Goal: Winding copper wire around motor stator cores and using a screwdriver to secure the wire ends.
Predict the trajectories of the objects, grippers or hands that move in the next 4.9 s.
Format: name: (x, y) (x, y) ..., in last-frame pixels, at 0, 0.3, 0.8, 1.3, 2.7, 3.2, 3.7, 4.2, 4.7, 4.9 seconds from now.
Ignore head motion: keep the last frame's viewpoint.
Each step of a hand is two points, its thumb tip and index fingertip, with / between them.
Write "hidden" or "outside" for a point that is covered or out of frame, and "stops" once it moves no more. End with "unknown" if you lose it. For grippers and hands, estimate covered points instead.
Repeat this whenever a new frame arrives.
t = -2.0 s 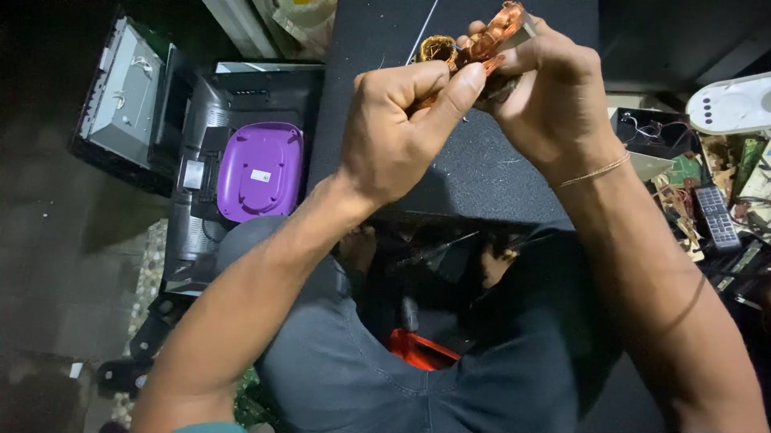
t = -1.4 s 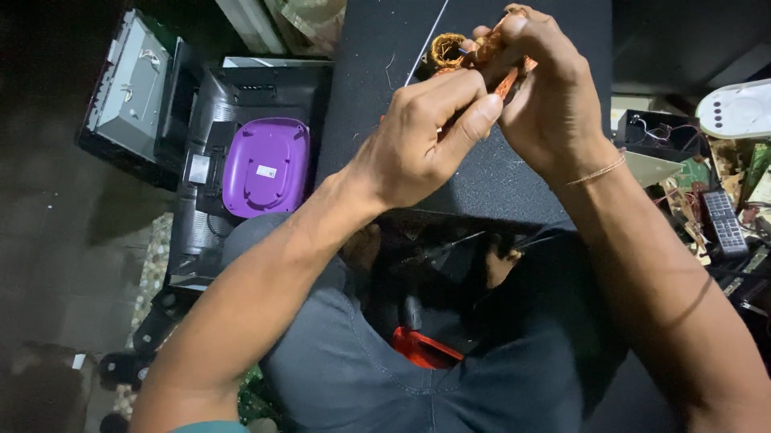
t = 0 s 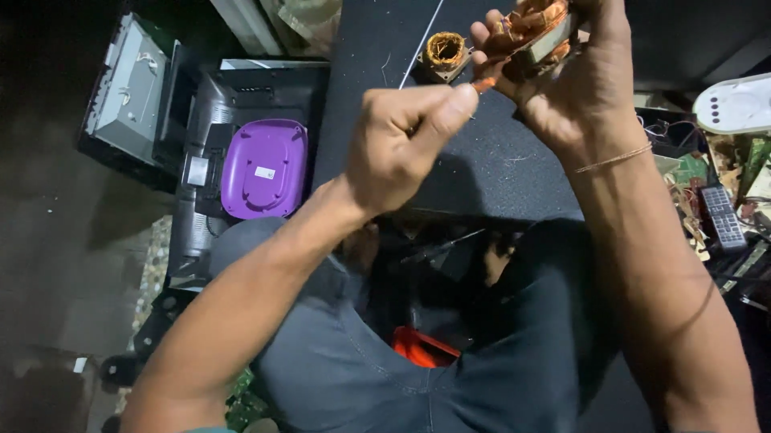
large copper-wound motor stator: (534, 38) (541, 44) (540, 57) (547, 65) (529, 84) (509, 82) (472, 115) (492, 91) (489, 27) (500, 24)
copper wire coil loop: (479, 85) (454, 87) (473, 109) (463, 114) (448, 120) (426, 106) (421, 130) (433, 107) (445, 82) (452, 86)
left hand: (467, 98)/(413, 147) (445, 58)/(427, 130) (451, 119)/(430, 138) (493, 111)/(437, 115) (442, 60)/(423, 104) (414, 41)/(401, 86) (446, 76)/(446, 93) (451, 81)/(468, 73) (427, 23)/(451, 49) (438, 14)/(461, 62)
right hand: outside outside/(524, 1) (576, 22)/(541, 32) (574, 30)/(541, 40) (535, 44)/(509, 55) (514, 46)/(497, 60) (498, 48)/(432, 77) (516, 37)/(466, 55) (528, 16)/(485, 0) outside/(474, 7)

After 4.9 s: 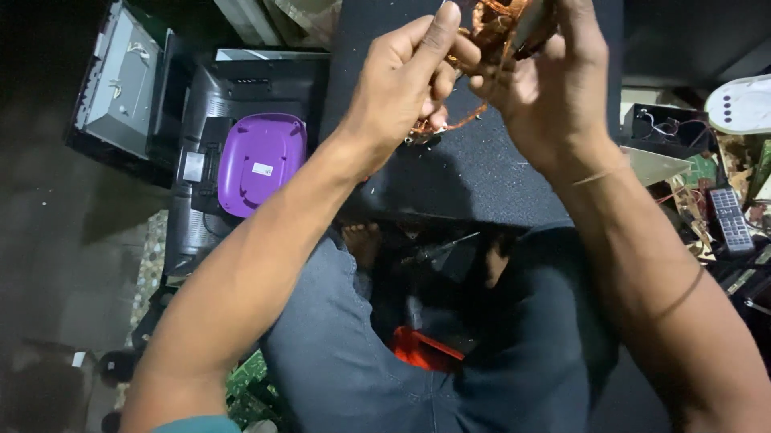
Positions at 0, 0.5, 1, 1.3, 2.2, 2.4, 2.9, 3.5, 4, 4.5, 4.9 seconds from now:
large copper-wound motor stator: (518, 24) (526, 27) (528, 23) (529, 29) (548, 28) (546, 34) (538, 40) (550, 36) (593, 46) (614, 42) (560, 54)
copper wire coil loop: (464, 90) (481, 93) (479, 85) (516, 88) (529, 110) (534, 121) (478, 106) (497, 108) (555, 213) (431, 117) (355, 70)
left hand: (452, 13)/(474, 64) (466, 38)/(480, 78) (455, 75)/(456, 38) (535, 100)/(503, 80) (542, 137)/(513, 162) (547, 160)/(539, 177) (522, 155)/(471, 146) (538, 122)/(508, 154) (557, 267)/(494, 261) (415, 73)/(371, 124) (316, 4)/(293, 55)
right hand: outside/(490, 4) outside/(520, 11) outside/(516, 6) outside/(522, 6) outside/(528, 27) outside/(535, 23) outside/(518, 12) outside/(554, 14) outside/(613, 29) outside (647, 12)/(527, 36)

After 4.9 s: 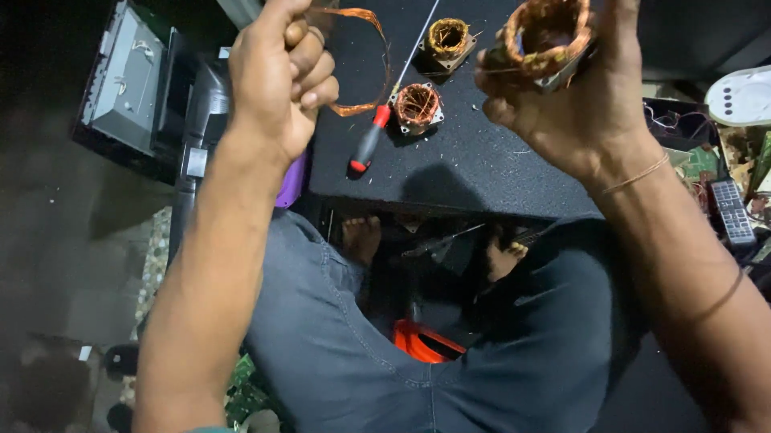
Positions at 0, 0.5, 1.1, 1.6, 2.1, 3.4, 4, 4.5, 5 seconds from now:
large copper-wound motor stator: (546, 38) (485, 84) (506, 76) (472, 103) (428, 151) (526, 43) (513, 55) (501, 62) (504, 59)
copper wire coil loop: (347, 60) (357, 62) (357, 51) (357, 51) (386, 58) (493, 80) (471, 64) (465, 62) (481, 64)
left hand: outside/(285, 45) outside/(312, 36) outside/(296, 29) outside/(299, 26) outside/(339, 39) (511, 133)/(464, 132) (445, 90)/(420, 113) (442, 82)/(436, 19) (479, 79)/(494, 21)
right hand: outside/(514, 22) (569, 15)/(455, 87) (561, 7)/(478, 91) (516, 26)/(454, 127) (410, 178)/(415, 143) (475, 61)/(546, 19) (465, 99)/(499, 32) (531, 42)/(487, 53) (537, 4)/(512, 36)

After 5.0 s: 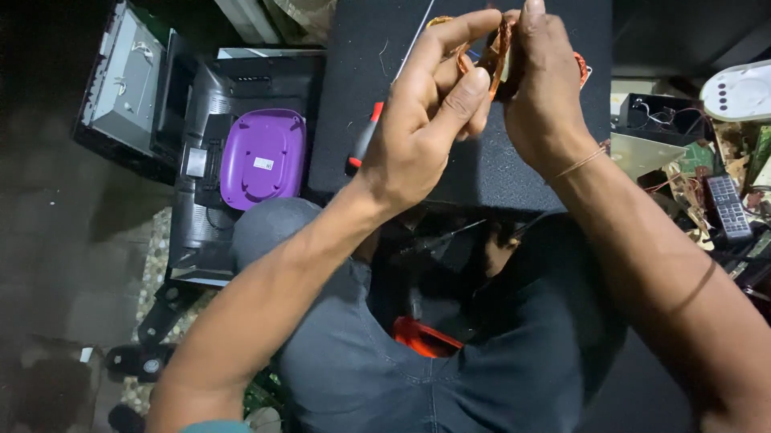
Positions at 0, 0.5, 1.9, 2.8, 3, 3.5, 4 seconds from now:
large copper-wound motor stator: (506, 58) (535, 42) (520, 46) (536, 42) (537, 45) (523, 52) (506, 71)
copper wire coil loop: (484, 63) (487, 117) hidden hidden hidden (423, 133) (416, 128)
left hand: (482, 77)/(497, 19) (482, 96)/(497, 63) (447, 129)/(441, 149) (457, 111)/(423, 135) (454, 96)/(413, 132) (442, 77)/(414, 118) (441, 58)/(431, 100)
right hand: (539, 2)/(514, 34) outside/(545, 17) outside/(521, 28) (557, 11)/(519, 13) (557, 4)/(511, 10) (540, 9)/(497, 29) (527, 14)/(466, 63)

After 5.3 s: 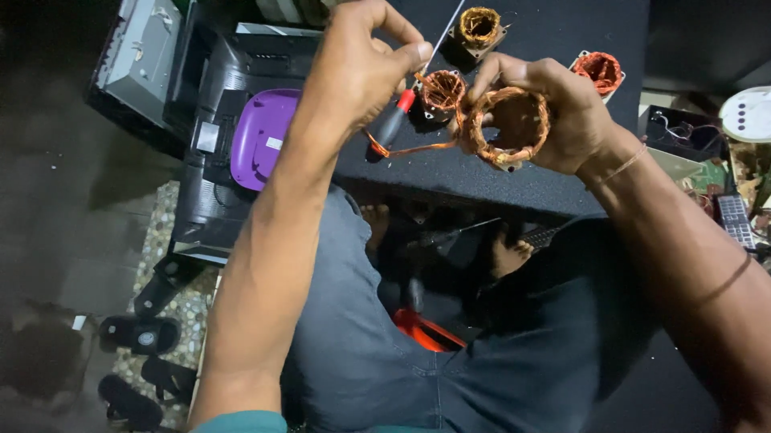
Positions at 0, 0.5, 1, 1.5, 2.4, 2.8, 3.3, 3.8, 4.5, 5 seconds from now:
large copper-wound motor stator: (507, 125) (483, 150) (493, 131) (533, 78) (497, 80) (491, 88) (508, 102) (510, 90) (552, 57) (592, 50)
copper wire coil loop: (416, 120) (417, 116) (454, 80) (489, 44) (498, 20) (525, 19) hidden hidden (547, 64) (543, 99)
left hand: (430, 48)/(417, 51) (447, 32)/(435, 30) (495, 105)/(516, 89) (484, 29)/outside (486, 39)/(466, 115) (511, 38)/(470, 108) (516, 82)/(509, 129) (498, 63)/(500, 109) (533, 98)/(490, 158) (536, 134)/(475, 200)
right hand: (513, 73)/(472, 105) (481, 182)/(459, 125) (471, 171)/(464, 125) (499, 105)/(522, 42) (451, 107)/(493, 62) (441, 111)/(482, 38) (487, 113)/(486, 72) (473, 105)/(497, 48) (505, 79)/(547, 30) (554, 67)/(580, 21)

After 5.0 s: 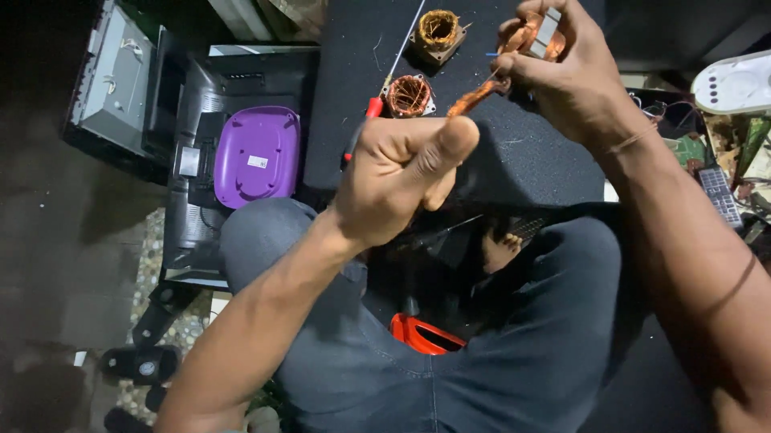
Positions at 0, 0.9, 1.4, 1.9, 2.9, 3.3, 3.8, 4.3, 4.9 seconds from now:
large copper-wound motor stator: (537, 43) (531, 44) (515, 41) (509, 38) (498, 43) (495, 46) (498, 54) (494, 65) (464, 82)
copper wire coil loop: (470, 101) (446, 97) (449, 99) (444, 96) (416, 70) (418, 68) (418, 63) (439, 88) (424, 99)
left hand: (460, 137)/(425, 205) (404, 71)/(417, 154) (417, 69)/(432, 146) (409, 60)/(423, 136) (354, 39)/(383, 59) (363, 40)/(376, 35) (376, 51)/(384, 45) (403, 57)/(397, 68) (410, 77)/(408, 85)
right hand: (503, 63)/(523, 16) (521, 74)/(526, 11) (547, 21)/(507, 14) (541, 0)/outside outside (520, 6)/(491, 8) (517, 12)/(500, 32) (503, 26)/(477, 52) (466, 60)/(451, 88)

